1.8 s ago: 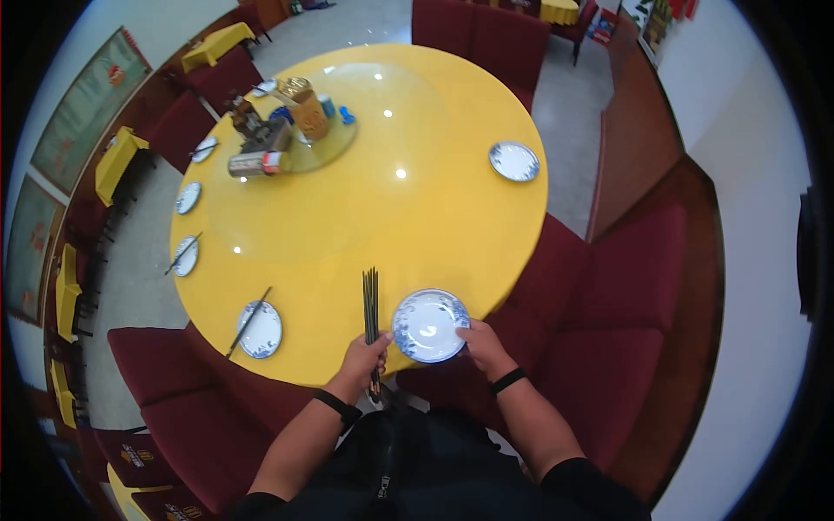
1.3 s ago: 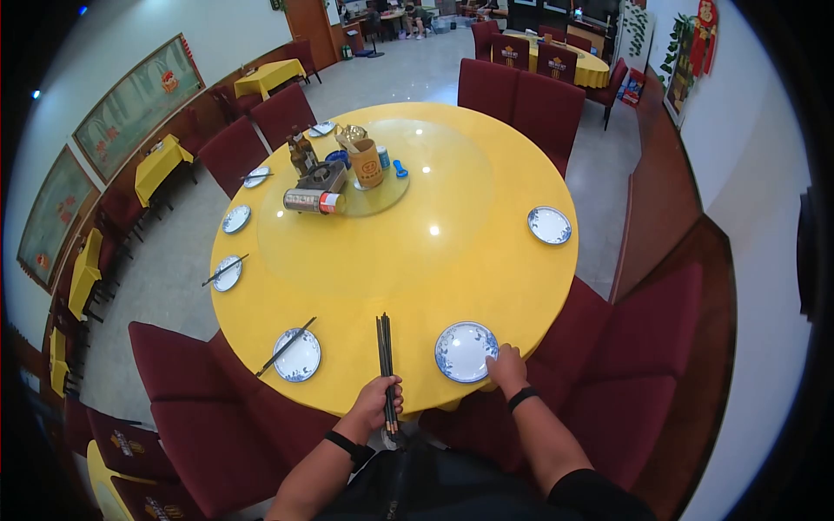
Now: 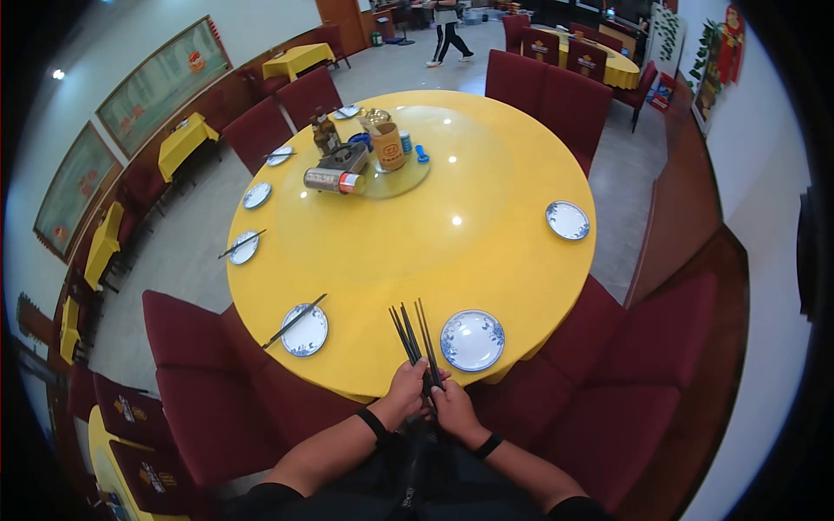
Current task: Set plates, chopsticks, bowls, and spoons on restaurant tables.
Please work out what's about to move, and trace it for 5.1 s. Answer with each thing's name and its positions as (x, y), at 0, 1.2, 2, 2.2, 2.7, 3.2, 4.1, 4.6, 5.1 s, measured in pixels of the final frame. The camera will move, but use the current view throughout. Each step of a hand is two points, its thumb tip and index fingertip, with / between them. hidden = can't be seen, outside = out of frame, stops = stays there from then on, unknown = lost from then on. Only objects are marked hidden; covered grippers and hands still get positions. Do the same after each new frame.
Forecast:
bundle of black chopsticks: (413, 352) (411, 342) (409, 344) (408, 347) (407, 344) (407, 371) (343, 396) (351, 394) (347, 402)
pair of black chopsticks: (429, 345) (577, 222) (571, 216) (572, 216) (575, 226) stops
left hand: (422, 353)/(432, 361) (417, 350)/(417, 355) (417, 351)/(417, 355) (418, 350)/(418, 354) (418, 347)/(419, 353) (411, 372)/(417, 373) (353, 396)/(354, 397) (362, 396)/(363, 397) (359, 401)/(360, 403)
right hand: (433, 385)/(432, 384) (588, 243)/(589, 240) (590, 235)/(594, 227) (590, 236)/(598, 229) (449, 388)/(447, 383) (417, 400)/(413, 405) (491, 370)/(498, 359) (503, 353)/(510, 352) (490, 337)/(491, 342)

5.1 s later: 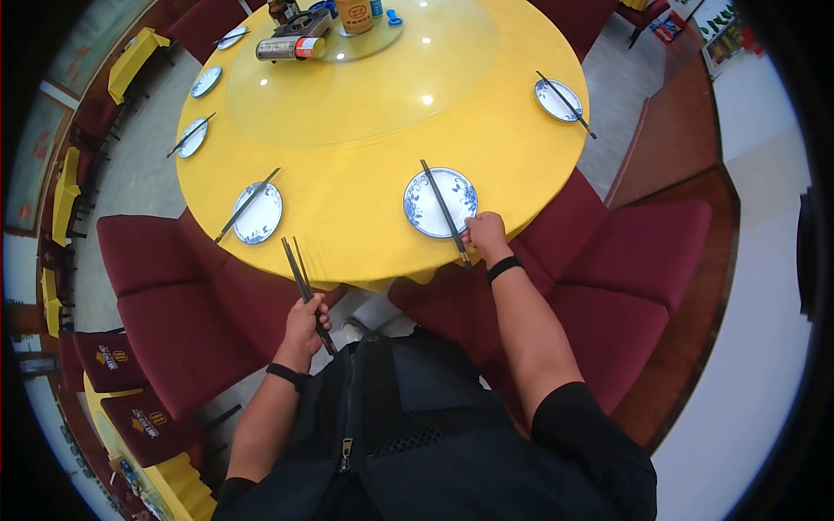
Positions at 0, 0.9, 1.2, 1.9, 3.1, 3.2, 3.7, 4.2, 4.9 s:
bundle of black chopsticks: (306, 293) (301, 290) (301, 280) (241, 348) (173, 442) (164, 452) (134, 414) (119, 356) (92, 296)
left hand: (320, 291)/(321, 293) (314, 288)/(319, 289) (318, 287)/(322, 285) (257, 373)/(259, 361) (176, 444)/(188, 440) (165, 452)/(177, 450) (143, 420)/(148, 425) (125, 363)/(130, 370) (95, 304)/(98, 310)
right hand: (466, 214)/(467, 219) (414, 250)/(415, 253) (333, 318)/(329, 325) (263, 357)/(253, 364) (193, 458)/(190, 451) (192, 462)/(188, 454) (137, 405)/(138, 399) (128, 368)/(132, 361) (87, 293)/(87, 283)

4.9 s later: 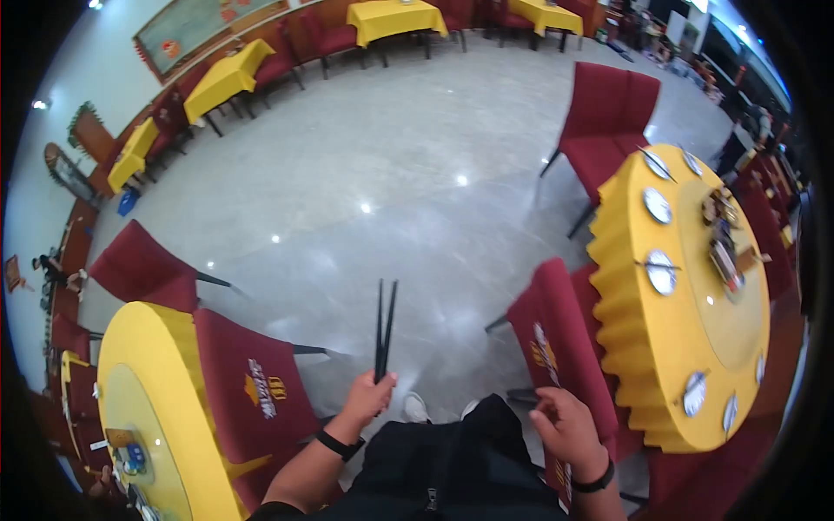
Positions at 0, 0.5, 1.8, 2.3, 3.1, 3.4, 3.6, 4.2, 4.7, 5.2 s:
bundle of black chopsticks: (383, 345) (425, 241) (516, 131) (546, 107) (554, 91) (544, 63) (546, 50) (569, 23) (588, 28) (597, 32)
blue-and-white plate: (657, 204) (657, 204) (657, 204) (667, 214) (653, 159) (600, 68) (581, 51) (579, 36) (589, 33) (596, 36)
left hand: (399, 374)/(396, 385) (430, 267)/(428, 280) (514, 141)/(508, 143) (547, 118)/(544, 119) (554, 97)/(551, 99) (543, 68)/(539, 69) (545, 54)/(544, 57) (568, 24)/(570, 39) (581, 25)/(583, 38) (591, 30)/(593, 41)
right hand: (539, 417)/(547, 397) (552, 278)/(555, 267) (618, 225)/(614, 232) (662, 232)/(657, 237) (653, 182)/(651, 185) (606, 83)/(606, 89) (588, 65)/(586, 69) (587, 40)/(584, 42) (590, 38)/(588, 42) (598, 41)/(597, 45)

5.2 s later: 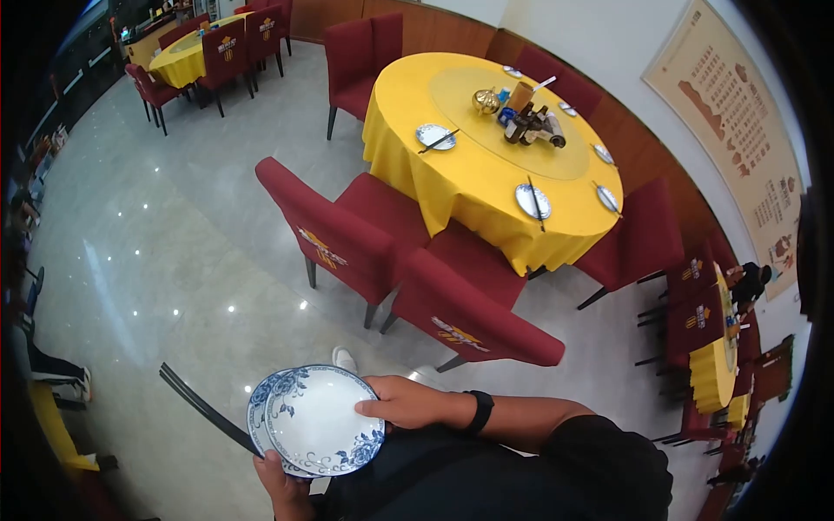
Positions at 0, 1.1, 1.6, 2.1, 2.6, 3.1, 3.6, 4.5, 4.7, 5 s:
bundle of black chopsticks: (219, 419) (153, 165) (178, 135) (203, 98) (269, 71) (320, 54) (355, 51) (408, 51) (412, 53) (414, 57)
blue-and-white plate: (326, 419) (214, 123) (225, 87) (263, 72) (303, 80) (325, 75) (387, 68) (410, 66) stops
blue-and-white plate: (280, 419) (178, 168) (189, 133) (217, 98) (272, 66) (319, 50) (372, 44) (414, 49) (417, 52) (422, 56)
left hand: (267, 450)/(279, 420) (163, 188)/(175, 193) (179, 150)/(185, 156) (203, 111)/(206, 116) (263, 80)/(265, 85) (311, 62)/(312, 66) (361, 52)/(362, 56) (406, 57)/(406, 60) (410, 60)/(410, 63) (413, 63)/(413, 66)
right hand: (358, 402)/(352, 401) (252, 165)/(250, 165) (252, 128)/(251, 132) (274, 102)/(273, 106) (309, 109)/(310, 113) (321, 99)/(320, 104) (383, 93)/(381, 97) (404, 86)/(396, 90) stops

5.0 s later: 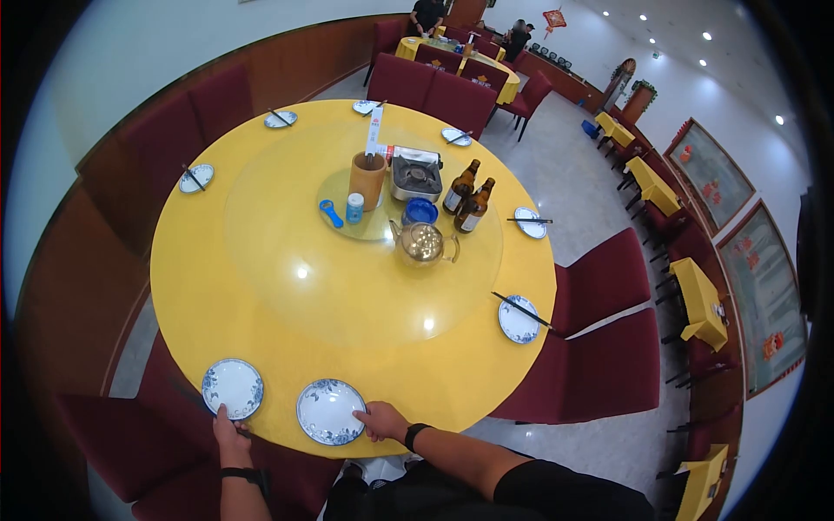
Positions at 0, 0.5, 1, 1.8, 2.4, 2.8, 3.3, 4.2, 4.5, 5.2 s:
bundle of black chopsticks: (195, 401) (192, 393) (202, 390) (159, 304) (154, 312) (205, 435) (239, 487) (279, 479) (281, 465) (295, 421)
blue-and-white plate: (331, 412) (333, 414) (321, 416) (331, 414) (332, 418) (331, 416) (282, 404) (292, 398) stops
blue-and-white plate: (232, 388) (224, 367) (220, 376) (182, 290) (175, 279) stops
left hand: (221, 403)/(225, 404) (208, 382)/(214, 388) (232, 393)/(235, 396) (177, 309)/(179, 313) (167, 308)/(171, 314) (220, 451)/(228, 445) (256, 490)/(259, 484) (295, 486)/(297, 478) (298, 473)/(300, 465) (312, 444)/(322, 443)
right hand: (356, 414)/(366, 424) (355, 413)/(365, 423) (352, 413)/(362, 421) (356, 415)/(361, 423) (355, 414)/(362, 424) (351, 412)/(358, 422) (306, 412)/(310, 420) (314, 404)/(316, 409) (317, 409)/(320, 417) (319, 420)/(319, 427)

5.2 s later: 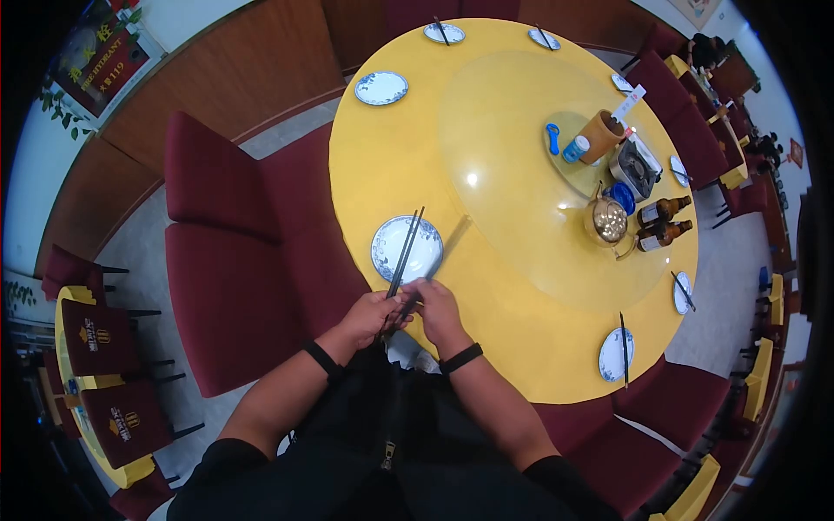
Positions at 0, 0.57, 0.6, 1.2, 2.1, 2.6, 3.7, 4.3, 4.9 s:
bundle of black chopsticks: (404, 260) (358, 114) (362, 107) (392, 87) (387, 91) stops
pair of black chopsticks: (435, 264) (467, 268) (468, 267) (473, 275) (472, 280) (421, 285) (429, 239) (422, 239) (399, 253)
left hand: (398, 290)/(405, 297) (341, 133)/(342, 134) (343, 126)/(343, 127) (373, 94)/(369, 91) (390, 160)/(388, 158) (431, 308)/(428, 301) (408, 252)/(400, 245) stops
right hand: (423, 278)/(416, 283) (455, 283)/(453, 290) (455, 283)/(453, 291) (455, 289)/(453, 295) (456, 283)/(454, 290) (410, 319)/(410, 308) (460, 427)/(458, 426) (466, 426)/(463, 426) (470, 433)/(468, 433)

